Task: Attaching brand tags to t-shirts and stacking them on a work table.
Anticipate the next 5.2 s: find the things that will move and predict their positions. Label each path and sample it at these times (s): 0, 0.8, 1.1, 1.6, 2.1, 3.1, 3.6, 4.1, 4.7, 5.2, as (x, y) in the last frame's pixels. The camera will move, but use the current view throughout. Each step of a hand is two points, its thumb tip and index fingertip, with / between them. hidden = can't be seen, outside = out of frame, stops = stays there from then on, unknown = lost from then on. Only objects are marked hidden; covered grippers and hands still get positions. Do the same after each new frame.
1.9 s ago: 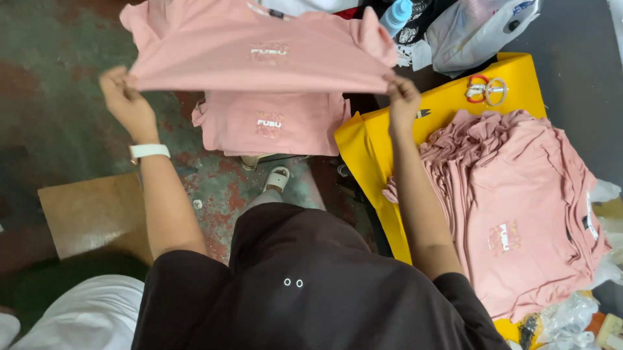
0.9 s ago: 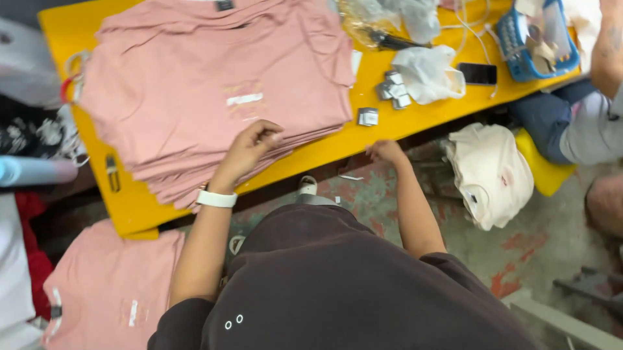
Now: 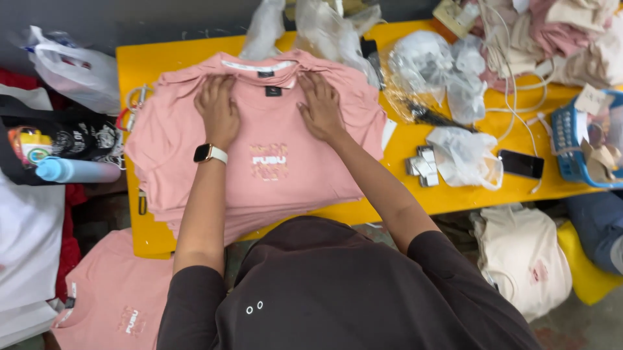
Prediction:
pink FUBU t-shirt: (265, 144) (267, 132) (260, 128) (251, 129) stops
small black barcode tag: hidden hidden hidden (383, 185) (386, 185) (374, 183) (369, 183) (371, 181) (390, 167) (370, 145)
long black and white hang tag: hidden hidden hidden hidden hidden (424, 168) (425, 165) (441, 165) (436, 157) (372, 160)
left hand: (233, 104)/(234, 81) (230, 50)/(221, 50) (264, 79)/(273, 64) (339, 166)/(348, 158) (372, 191)/(378, 189) (377, 178)/(371, 177) (371, 180)/(367, 180) (375, 177)/(371, 179) (394, 161)/(389, 160) (370, 140)/(367, 139)
right hand: (299, 105)/(298, 76) (290, 47)/(299, 47) (293, 50)/(309, 43) (405, 182)/(409, 185) (395, 183)/(395, 188) (428, 178)/(435, 178) (428, 179)/(436, 177) (445, 177)/(447, 177) (429, 171)/(453, 139) (430, 134)/(431, 127)

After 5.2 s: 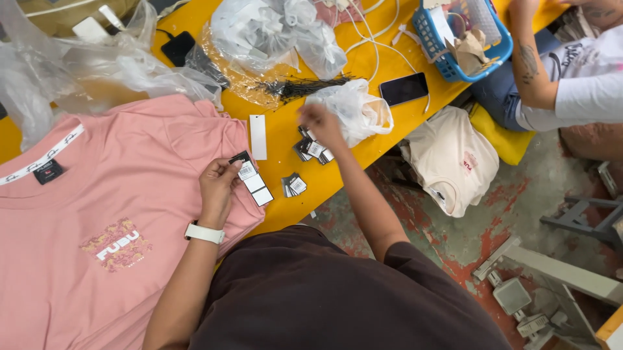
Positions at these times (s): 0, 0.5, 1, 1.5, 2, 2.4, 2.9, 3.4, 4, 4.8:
small black barcode tag: (243, 166) (245, 171) (245, 174) (242, 175) (238, 179) (204, 237) (73, 319) outside outside hidden
long black and white hang tag: (254, 183) (254, 190) (252, 190) (251, 192) (245, 195) (209, 252) (106, 318) outside outside hidden
thin black tag string: hidden hidden (307, 90) (295, 58) (322, 48) (204, 207) (103, 269) outside outside hidden
left hand: (240, 163)/(236, 164) (241, 166)/(239, 164) (243, 169)/(239, 165) (240, 171)/(238, 166) (237, 176)/(232, 172) (204, 234)/(200, 229) (71, 319)/(34, 313) outside outside (103, 289)/(104, 283)
right hand: (299, 121)/(296, 113) (303, 103)/(300, 95) (314, 93)/(315, 86) (299, 64)/(300, 64) (319, 49)/(321, 48) (207, 203)/(205, 194) (98, 268)/(94, 255) outside outside (146, 224)/(133, 218)

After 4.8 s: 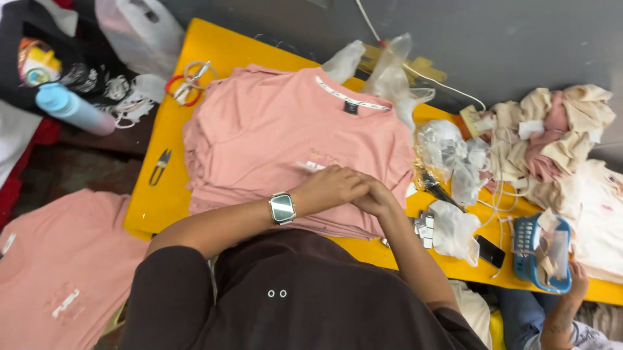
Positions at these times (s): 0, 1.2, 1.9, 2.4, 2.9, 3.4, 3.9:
small black barcode tag: hidden (333, 140) (345, 148) (341, 128) (340, 125) (339, 129) (340, 138)
long black and white hang tag: hidden (319, 151) (339, 152) (328, 142) (329, 139) (328, 141) (325, 151)
thin black tag string: hidden (351, 110) (354, 131) (343, 107) (335, 108) (333, 109) (332, 115)
left hand: (356, 189)/(365, 187) (350, 106)/(347, 109) (342, 165)/(341, 169) (339, 122)/(342, 108) (328, 110)/(327, 100) (328, 114)/(329, 111) (329, 113)/(331, 111)
right hand: (353, 178)/(346, 168) (359, 115)/(359, 97) (345, 109)/(351, 99) (344, 97)/(342, 92) (341, 105)/(337, 99) (338, 105)/(335, 100) (335, 107)/(332, 97)

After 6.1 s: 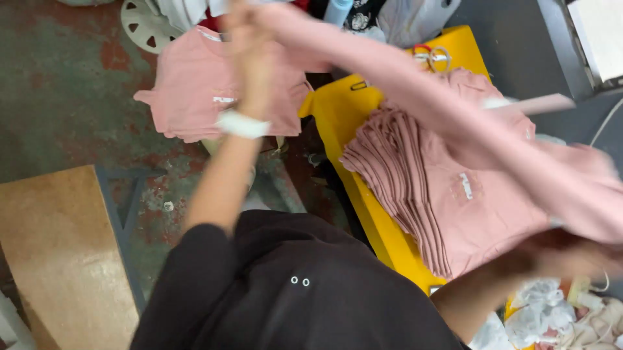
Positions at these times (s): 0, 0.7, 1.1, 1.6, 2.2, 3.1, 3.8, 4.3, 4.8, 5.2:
pink FUBU t-shirt: (433, 102) (224, 56) (227, 75) stops
long black and white hang tag: hidden (237, 80) (224, 10) stops
small black barcode tag: hidden hidden hidden hidden (433, 288) (459, 279) (516, 300) (496, 249) (492, 253) (530, 295)
long black and white hang tag: hidden hidden hidden hidden hidden (465, 314) (490, 303) (488, 253) (484, 255) (527, 290)
thin black tag string: hidden hidden hidden hidden hidden hidden hidden (500, 310) (509, 318) (552, 323)
left hand: (277, 32)/(264, 13) (7, 32)/outside (128, 110)/(128, 106) (366, 141)/(374, 141) (436, 189)/(445, 187) (459, 279)/(456, 275) (516, 299)/(513, 295) (496, 249)/(496, 245) (492, 251)/(494, 248) (519, 290)/(520, 291)

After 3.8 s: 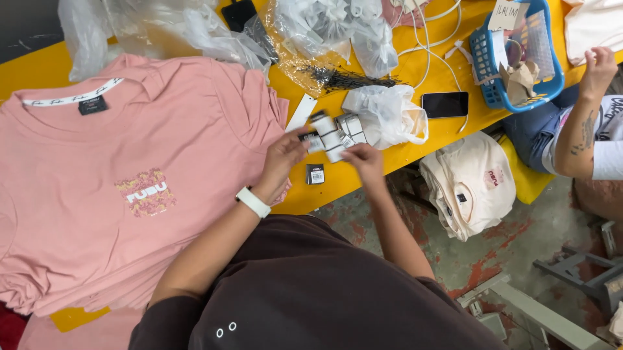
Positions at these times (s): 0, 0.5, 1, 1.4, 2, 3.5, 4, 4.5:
small black barcode tag: (311, 142) (255, 126) (259, 134) (301, 132) (206, 230) (19, 286) (28, 258) (39, 251)
long black and white hang tag: (329, 136) (260, 141) (262, 147) (296, 132) (209, 231) (52, 298) (68, 271) (62, 250)
thin black tag string: hidden (360, 71) (368, 68) (357, 67) (272, 168) (40, 263) (50, 239) (65, 227)
left hand: (310, 141)/(305, 144) (256, 128)/(250, 126) (259, 133)/(254, 130) (296, 142)/(297, 142) (208, 229)/(213, 229) (66, 264)/(55, 258) (70, 239)/(59, 234) (62, 243)/(64, 241)
right hand: (340, 152)/(344, 149) (362, 68)/(360, 64) (368, 67)/(370, 64) (355, 63)/(356, 62) (273, 168)/(271, 163) (40, 260)/(38, 262) (50, 236)/(50, 239) (78, 223)/(74, 226)

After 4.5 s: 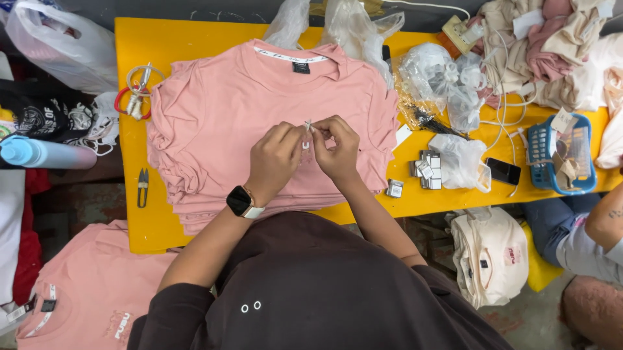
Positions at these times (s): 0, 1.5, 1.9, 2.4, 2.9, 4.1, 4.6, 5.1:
small black barcode tag: (308, 128) (306, 93) (306, 92) (321, 98) (321, 98) (301, 85) (297, 82) (298, 93)
long black and white hang tag: (306, 138) (299, 100) (296, 113) (308, 113) (308, 113) (297, 109) (295, 106) (296, 114)
thin black tag string: (309, 124) (296, 131) (316, 80) (323, 98) (327, 93) (292, 64) (289, 59) (291, 80)
left hand: (301, 135)/(305, 133) (299, 99)/(302, 90) (301, 97)/(300, 82) (302, 71)/(306, 62) (301, 64)/(300, 68) (291, 69)/(289, 66) (286, 63)/(285, 60) (288, 74)/(292, 77)
right hand: (312, 127)/(312, 127) (311, 92)/(308, 92) (325, 52)/(327, 50) (326, 71)/(318, 58) (313, 70)/(307, 52) (286, 51)/(285, 46) (288, 52)/(284, 46) (288, 67)/(285, 70)

